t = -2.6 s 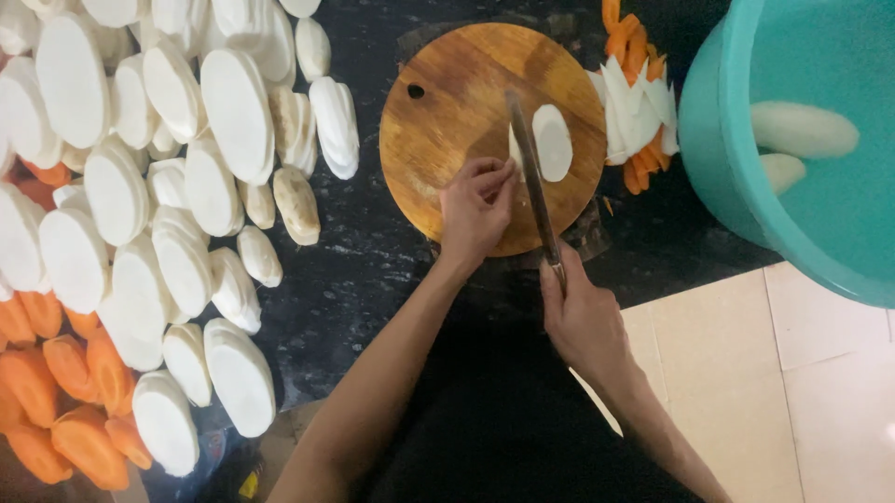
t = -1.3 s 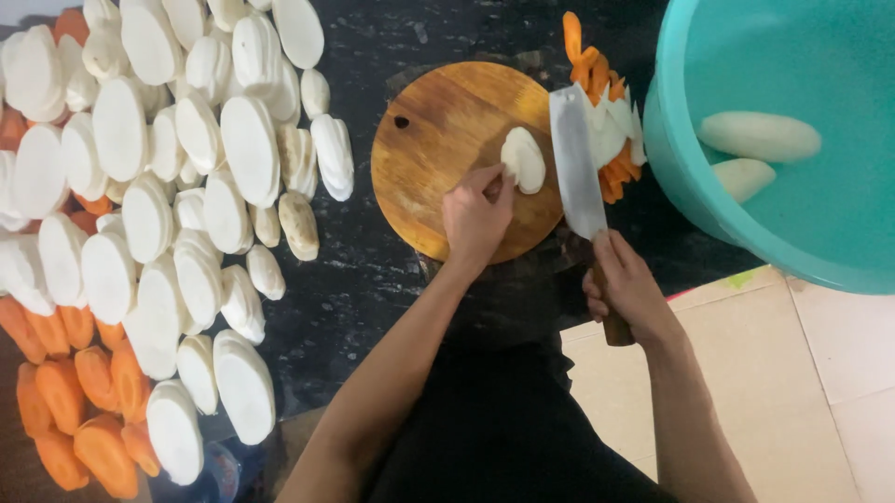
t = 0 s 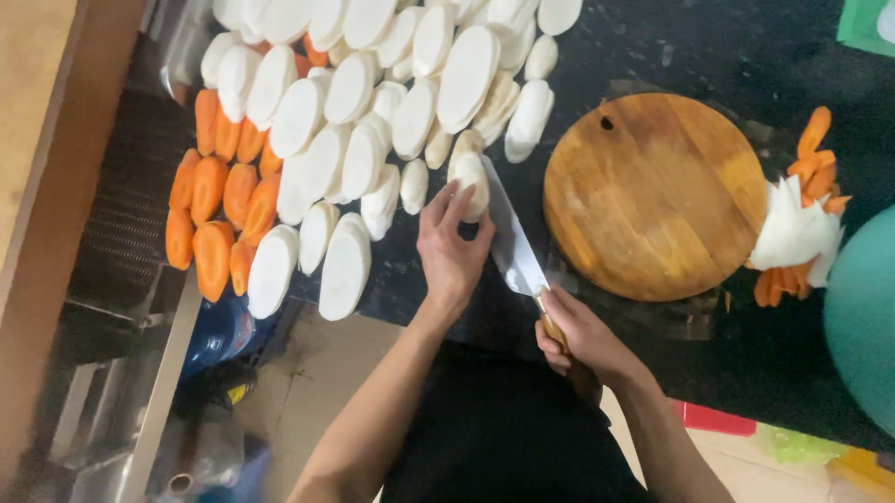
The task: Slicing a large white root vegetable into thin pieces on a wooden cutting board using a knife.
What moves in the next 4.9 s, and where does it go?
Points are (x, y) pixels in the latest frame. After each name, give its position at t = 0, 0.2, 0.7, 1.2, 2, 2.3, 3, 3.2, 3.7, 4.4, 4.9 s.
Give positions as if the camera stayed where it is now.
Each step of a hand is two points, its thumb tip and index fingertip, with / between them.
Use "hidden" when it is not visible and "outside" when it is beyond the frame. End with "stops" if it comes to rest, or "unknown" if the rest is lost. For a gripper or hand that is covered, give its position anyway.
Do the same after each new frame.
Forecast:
cleaver knife with wooden handle: (524, 268) (501, 276) (547, 300) (632, 282) (617, 283) (600, 282) (510, 279) (511, 279) (509, 277) (681, 272) (732, 254)
small stack of white radish slices: (470, 184) (439, 199) (437, 207) (438, 199) stops
thin white radish sliver: hidden hidden hidden hidden hidden hidden hidden hidden (427, 259) (669, 201) outside
left hand: (483, 216)/(472, 187) (452, 226)/(437, 200) (446, 237)/(443, 218) (444, 222)/(439, 205) (434, 234)/(423, 227) (426, 235)/(421, 234) (430, 230)/(422, 223) (427, 229)/(423, 223) (409, 270)/(400, 265) (648, 226)/(649, 211) outside
right hand: (544, 295)/(522, 299) (518, 297)/(500, 297) (565, 328)/(554, 316) (640, 315)/(628, 297) (620, 309)/(611, 291) (605, 314)/(596, 295) (514, 309)/(514, 286) (515, 308)/(515, 287) (519, 306)/(515, 291) (671, 304)/(663, 288) (696, 331)/(689, 349)

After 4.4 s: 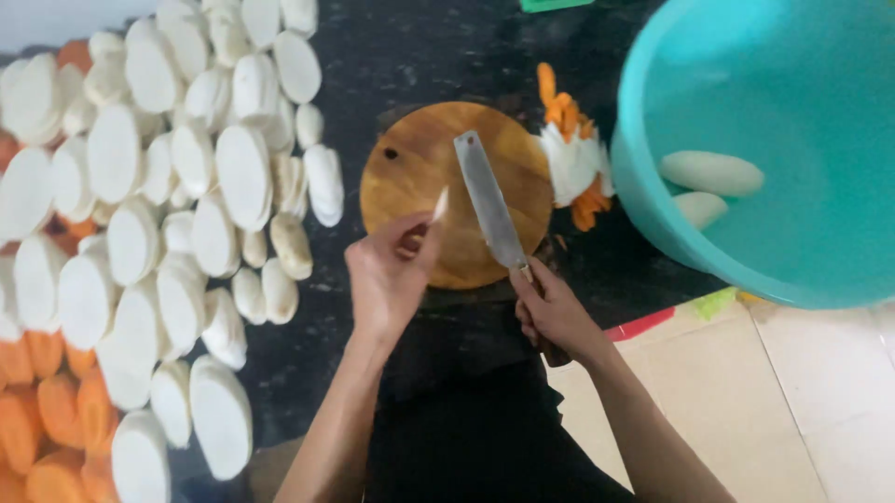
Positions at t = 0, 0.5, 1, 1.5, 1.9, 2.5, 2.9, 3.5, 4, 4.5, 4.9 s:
cleaver knife with wooden handle: (505, 243) (531, 208) (555, 239) (527, 219) (487, 223) (479, 232) (478, 229) (472, 217) (482, 235) (477, 215) (472, 216)
thin white radish sliver: (441, 204) (772, 128) (772, 128) (772, 128) hidden hidden hidden hidden hidden hidden hidden
large peeled white radish: (712, 173) (724, 174) (740, 146) (446, 201) (445, 218) stops
left hand: (437, 232)/(432, 219) (719, 199)/(719, 178) (765, 167)/(751, 138) (462, 173)/(428, 163) (452, 194)/(428, 173) (458, 195)/(431, 170) (458, 194)/(432, 169) (453, 192)/(431, 175) stops
right hand: (510, 273)/(503, 262) (542, 283)/(546, 300) (559, 261)/(544, 260) (516, 265)/(531, 239) (495, 255)/(494, 234) (479, 266)/(487, 254) (481, 260)/(483, 253) (484, 256)/(486, 251) (483, 269)/(492, 263) (491, 253)/(490, 247) (484, 258)/(486, 249)

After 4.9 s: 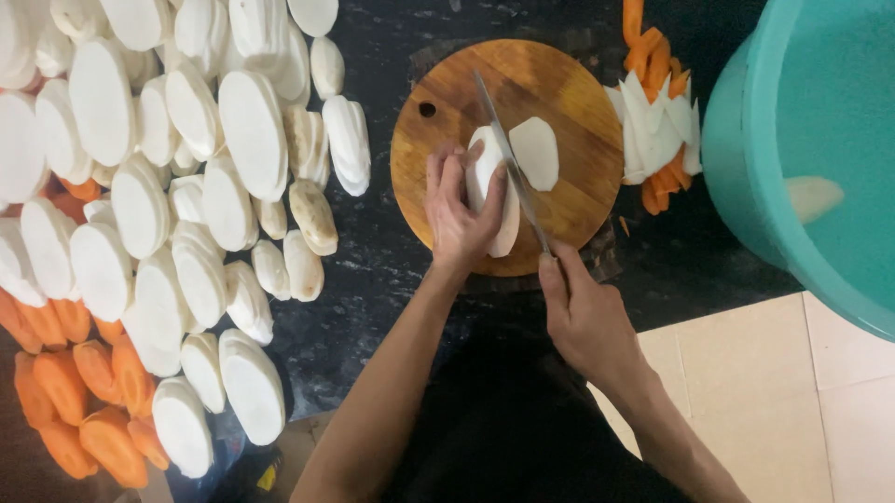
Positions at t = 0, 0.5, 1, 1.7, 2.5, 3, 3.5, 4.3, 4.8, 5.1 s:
cleaver knife with wooden handle: (526, 205) (519, 200) (524, 204) (524, 216) (603, 245) (586, 254) (595, 255) (547, 260) (570, 242) (549, 249)
large peeled white radish: (492, 190) (490, 188) (493, 189) (488, 191) (460, 113) (453, 119) (453, 119) (453, 119) (497, 168) (473, 182)
medium stack of white radish slices: (534, 154) (534, 154) (534, 154) (534, 154) (534, 154) (526, 160) (428, 234) (352, 218) (347, 230) (347, 230)
left hand: (503, 167)/(481, 143) (504, 167)/(481, 142) (499, 171)/(477, 155) (495, 175)/(477, 152) (482, 125)/(446, 91) (562, 177)/(515, 141) (426, 250)/(393, 210) (378, 242)/(360, 219) (528, 190)/(485, 127) (457, 182)/(441, 144)
right hand: (538, 263)/(537, 242) (525, 238)/(522, 222) (536, 259)/(537, 237) (534, 263)/(534, 251) (607, 271)/(589, 269) (605, 294)/(591, 285) (612, 290)/(596, 290) (565, 293)/(552, 294) (562, 294)/(581, 259) (541, 304)/(555, 259)

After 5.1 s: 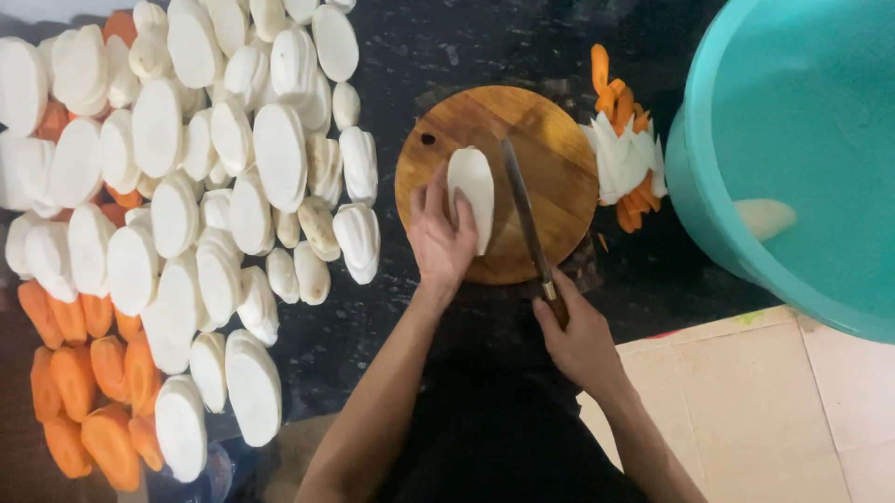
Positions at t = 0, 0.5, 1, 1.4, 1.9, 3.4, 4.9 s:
cleaver knife with wooden handle: (537, 249) (526, 230) (522, 238) (520, 245) (536, 234) (552, 203) (537, 213)
large peeled white radish: (471, 197) (482, 195) (483, 194) (482, 194) (483, 190) (517, 186) (517, 182)
left hand: (457, 194)/(444, 162) (492, 187)/(459, 165) (491, 186)/(459, 161) (488, 185)/(459, 160) (489, 183)/(460, 157) (526, 187)/(505, 163) (526, 188)/(507, 164)
right hand: (530, 295)/(543, 260) (533, 276)/(534, 261) (523, 278)/(526, 261) (522, 286)/(526, 271) (543, 261)/(545, 248) (555, 248)/(556, 238) (540, 246)/(545, 243)

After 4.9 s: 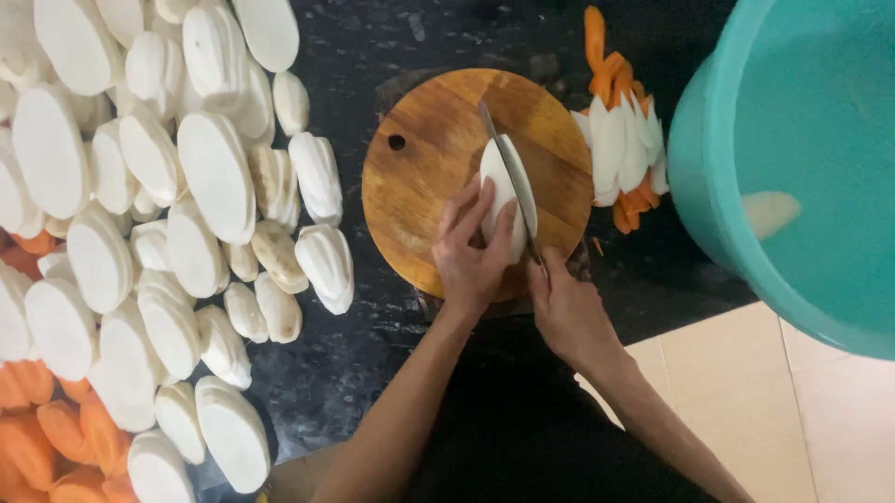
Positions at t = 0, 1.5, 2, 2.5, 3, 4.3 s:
cleaver knife with wooden handle: (524, 224) (528, 222) (540, 251) (520, 227) (532, 236) (555, 251)
large peeled white radish: (502, 197) (499, 204) (500, 202) (499, 200) (498, 204) (493, 222)
left hand: (513, 208)/(489, 182) (512, 224)/(492, 195) (510, 222)/(491, 193) (505, 228)/(488, 193) (504, 230)/(488, 201) (532, 255)/(483, 206)
right hand: (530, 266)/(533, 252) (540, 278)/(536, 261) (553, 309)/(551, 296) (525, 272)/(528, 256) (544, 284)/(539, 260) (560, 289)/(551, 272)

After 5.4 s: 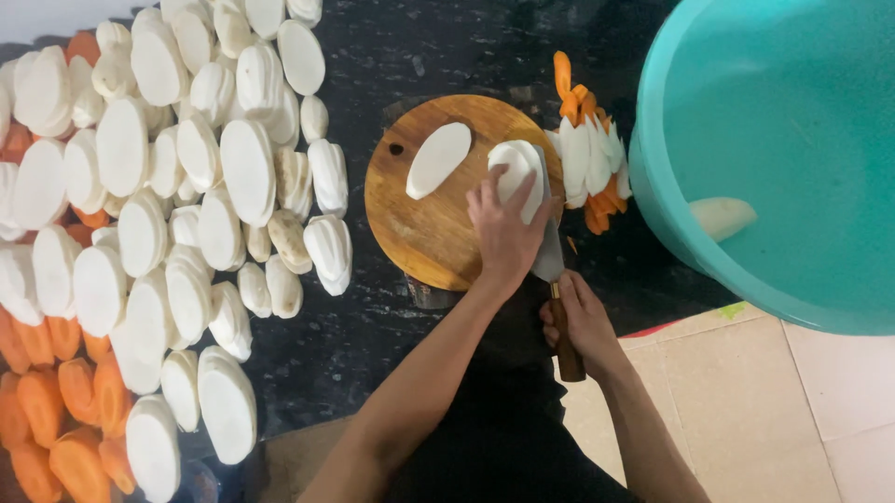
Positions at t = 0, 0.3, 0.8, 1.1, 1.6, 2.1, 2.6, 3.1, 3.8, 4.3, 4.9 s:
cleaver knife with wooden handle: (550, 260) (538, 266) (393, 348) (390, 361) (506, 248) (509, 242) (508, 235) (497, 194) (508, 226) (496, 208) (498, 210)
large peeled white radish: (438, 159) (438, 159) (438, 159) (438, 159) (436, 157) (485, 180) (488, 188) (487, 191) stops
stack of long white radish slices: (517, 177) (509, 179) (289, 328) (279, 359) (279, 366) stops
left hand: (550, 198)/(534, 172) (529, 197)/(519, 171) (328, 335)/(287, 317) (306, 363)/(277, 349) (407, 195)/(380, 170) (493, 216)/(484, 188) (489, 219)/(473, 184) stops
right hand: (560, 277)/(546, 275) (552, 280)/(537, 283) (418, 349)/(410, 362) (414, 359)/(413, 381) (513, 282)/(510, 268) (497, 289)/(511, 255) (500, 273)/(515, 238) (506, 248)/(513, 231) (514, 274)/(520, 268) (499, 249)/(505, 242) (504, 255)/(510, 243)

